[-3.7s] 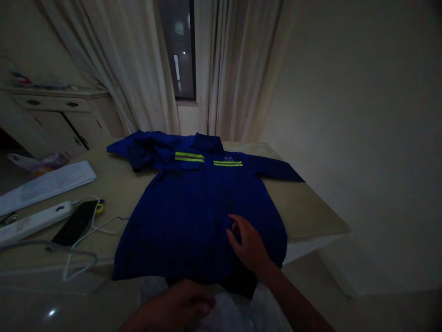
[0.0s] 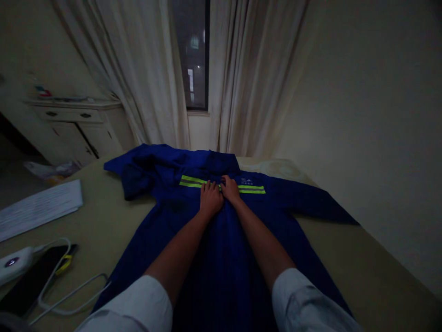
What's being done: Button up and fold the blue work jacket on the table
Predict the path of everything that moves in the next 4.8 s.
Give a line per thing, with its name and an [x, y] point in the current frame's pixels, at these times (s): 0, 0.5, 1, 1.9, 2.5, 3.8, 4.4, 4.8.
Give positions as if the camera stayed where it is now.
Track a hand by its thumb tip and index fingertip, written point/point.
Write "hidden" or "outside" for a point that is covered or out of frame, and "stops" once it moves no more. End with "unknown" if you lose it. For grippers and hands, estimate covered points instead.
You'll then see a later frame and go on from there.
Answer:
right hand: [221, 183]/[219, 176] [225, 180]/[221, 177] [224, 181]/[219, 177] [225, 180]/[221, 176] [225, 182]/[220, 177] [225, 194]/[219, 191] [224, 198]/[218, 193] [225, 198]/[219, 195]

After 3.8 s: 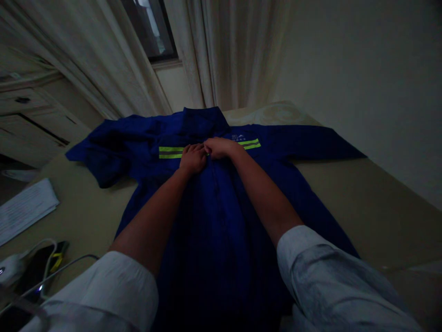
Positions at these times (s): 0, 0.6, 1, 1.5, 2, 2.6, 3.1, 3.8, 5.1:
blue work jacket: [213, 192] [213, 192] [213, 192] [213, 193] [212, 193] [210, 195] [216, 208] [208, 238] [214, 249]
left hand: [206, 154]/[209, 149] [206, 153]/[208, 150] [208, 151]/[207, 150] [209, 153]/[210, 148] [210, 154]/[210, 149] [213, 154]/[211, 146] [216, 167]/[220, 157] [232, 250]/[234, 222] outside
right hand: [214, 157]/[208, 156] [214, 161]/[207, 158] [215, 161]/[208, 160] [215, 161]/[211, 159] [215, 165]/[212, 161] [228, 208]/[224, 210] [244, 315]/[244, 313] outside outside

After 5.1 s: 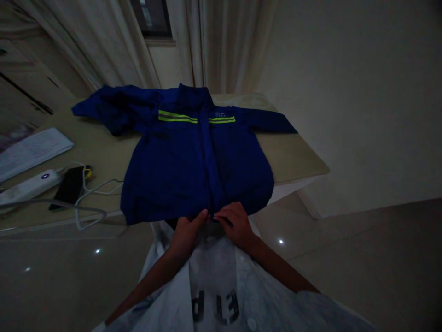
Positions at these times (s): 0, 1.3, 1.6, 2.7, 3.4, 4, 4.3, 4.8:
left hand: [210, 209]/[207, 216] [212, 217]/[207, 222] [210, 216]/[209, 219] [209, 214]/[204, 225] [212, 218]/[208, 222] [212, 217]/[209, 220] [210, 217]/[208, 216] [211, 219]/[209, 220]

